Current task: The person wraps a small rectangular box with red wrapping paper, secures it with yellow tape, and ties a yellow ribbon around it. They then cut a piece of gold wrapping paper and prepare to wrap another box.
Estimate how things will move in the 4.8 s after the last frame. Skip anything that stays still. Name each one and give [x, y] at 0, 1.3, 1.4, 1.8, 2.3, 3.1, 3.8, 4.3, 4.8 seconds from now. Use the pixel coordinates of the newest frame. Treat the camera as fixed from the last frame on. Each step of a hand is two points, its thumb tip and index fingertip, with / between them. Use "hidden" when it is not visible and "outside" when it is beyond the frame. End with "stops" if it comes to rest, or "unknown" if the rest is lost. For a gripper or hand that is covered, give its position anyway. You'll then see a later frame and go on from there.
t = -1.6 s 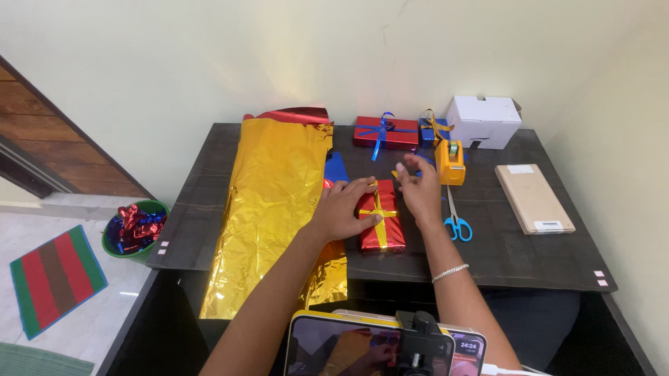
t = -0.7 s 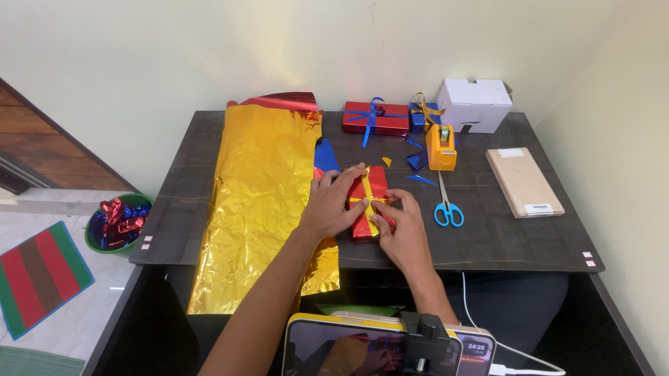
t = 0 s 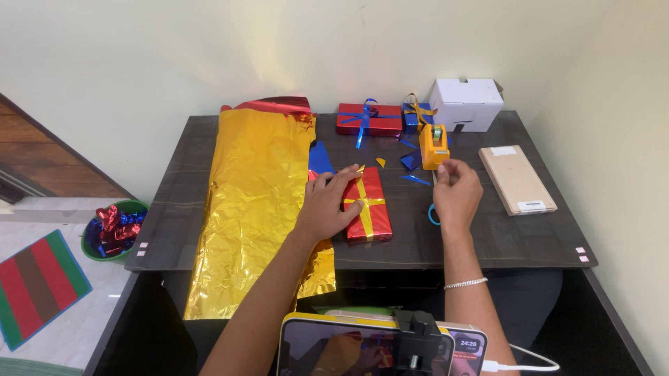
orange tape dispenser: [434, 147] [457, 179] [457, 179] [453, 180] stops
right hand: [442, 167]/[446, 162] [455, 191]/[477, 173] [454, 191]/[474, 175] [455, 175]/[469, 182] [459, 176]/[468, 189] [465, 174]/[463, 176] [475, 182]/[487, 179] [469, 189]/[486, 183] [468, 193]/[488, 189]

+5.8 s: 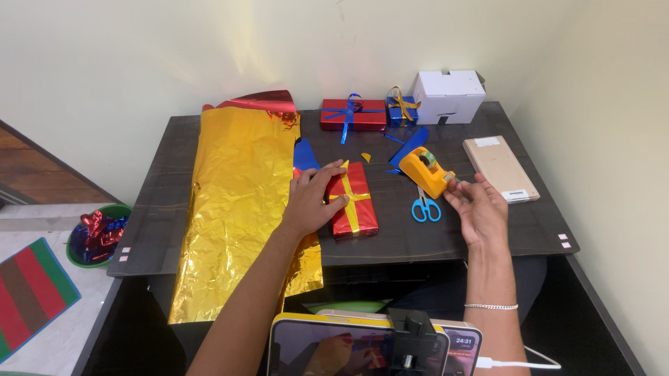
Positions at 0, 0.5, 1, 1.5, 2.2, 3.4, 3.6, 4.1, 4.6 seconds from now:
right hand: [468, 182]/[475, 173] [457, 186]/[470, 180] [454, 189]/[476, 184] [422, 189]/[440, 172] [357, 205]/[359, 182] [355, 206]/[368, 191] [369, 199]/[366, 190] [363, 213]/[349, 206] [442, 170]/[445, 167]

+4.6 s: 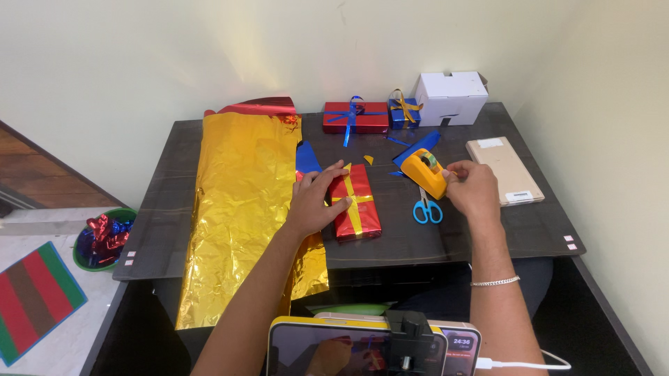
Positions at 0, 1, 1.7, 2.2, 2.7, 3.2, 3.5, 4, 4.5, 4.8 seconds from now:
orange tape dispenser: [425, 173] [440, 173] [443, 170] [451, 169] stops
right hand: [446, 172]/[449, 169] [455, 169]/[455, 177] [462, 164]/[461, 172] [464, 174]/[459, 175] [457, 180]/[451, 181] [452, 183]/[447, 185] [453, 189]/[450, 192] [414, 191]/[411, 189] [351, 177]/[354, 175] [350, 183]/[352, 180]

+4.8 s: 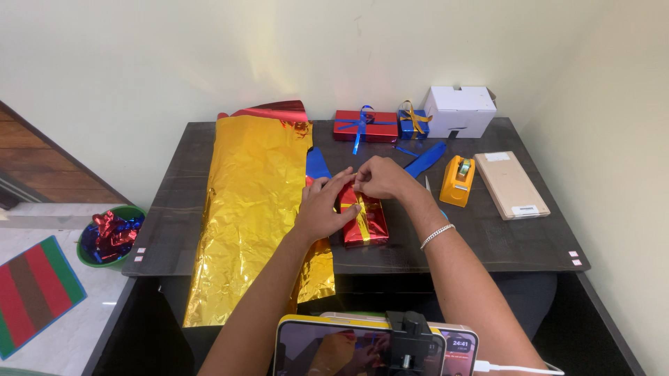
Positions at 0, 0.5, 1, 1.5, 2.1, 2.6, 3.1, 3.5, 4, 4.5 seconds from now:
left hand: [358, 212]/[352, 177] [358, 213]/[353, 176] [358, 212]/[349, 186] [356, 211]/[345, 192] [358, 211]/[348, 188] [357, 212]/[352, 183] [357, 212]/[353, 183] [358, 211]/[356, 181] [359, 211]/[356, 182] [342, 185]/[344, 166]
right hand: [359, 188]/[361, 186] [357, 187]/[364, 187] [358, 187]/[365, 187] [359, 187]/[366, 187] [359, 187]/[369, 188] [359, 189]/[369, 189] [362, 192]/[372, 172] [376, 185]/[377, 180] [375, 209]/[371, 187] [361, 211]/[380, 205]

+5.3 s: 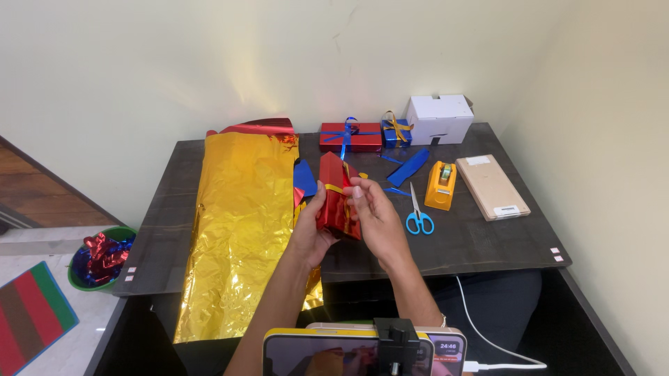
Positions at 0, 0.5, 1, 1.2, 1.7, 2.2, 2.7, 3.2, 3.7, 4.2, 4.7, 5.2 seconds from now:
red gift box with gold ribbon: [338, 196] [334, 195] [335, 200] [334, 203] [332, 210] [334, 213] [335, 215] [335, 213] [332, 211] [325, 203] stops
left hand: [317, 184]/[345, 190] [307, 190]/[336, 184] [318, 198]/[336, 196] [326, 202]/[333, 199] [334, 212]/[304, 202] [334, 216]/[313, 210] [329, 210]/[312, 205] [315, 225]/[313, 218] [333, 247]/[323, 224] [320, 234]/[316, 215] [326, 238]/[314, 207] [322, 237]/[314, 210]
right hand: [356, 190]/[350, 182] [355, 202]/[361, 183] [351, 211]/[353, 202] [350, 212]/[353, 205] [347, 215]/[351, 210] [347, 214]/[357, 208] [358, 218]/[361, 207] [357, 219]/[361, 208] [346, 230]/[355, 213] [341, 227]/[348, 212] [337, 235]/[347, 205] [338, 234]/[345, 211]

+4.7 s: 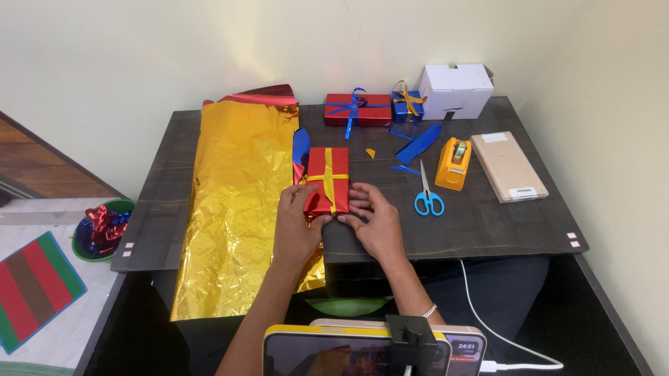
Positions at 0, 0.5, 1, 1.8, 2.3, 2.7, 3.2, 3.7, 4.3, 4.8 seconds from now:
red gift box with gold ribbon: [327, 183] [328, 183] [329, 186] [337, 190] [343, 193] stops
left hand: [329, 219]/[317, 187] [325, 218]/[317, 191] [311, 205]/[311, 186] [330, 211]/[323, 197] [331, 207]/[323, 197] [327, 202]/[320, 193] [301, 186]/[300, 171] [261, 184]/[255, 168] [271, 198]/[262, 189] [302, 205]/[287, 188]
right hand: [341, 217]/[352, 186] [342, 215]/[349, 192] [351, 201]/[355, 192] [355, 208]/[360, 194] [366, 206]/[373, 193] [380, 196]/[384, 185] [378, 191]/[383, 179] [372, 193]/[376, 181] [411, 208]/[429, 190] [412, 200]/[420, 196]

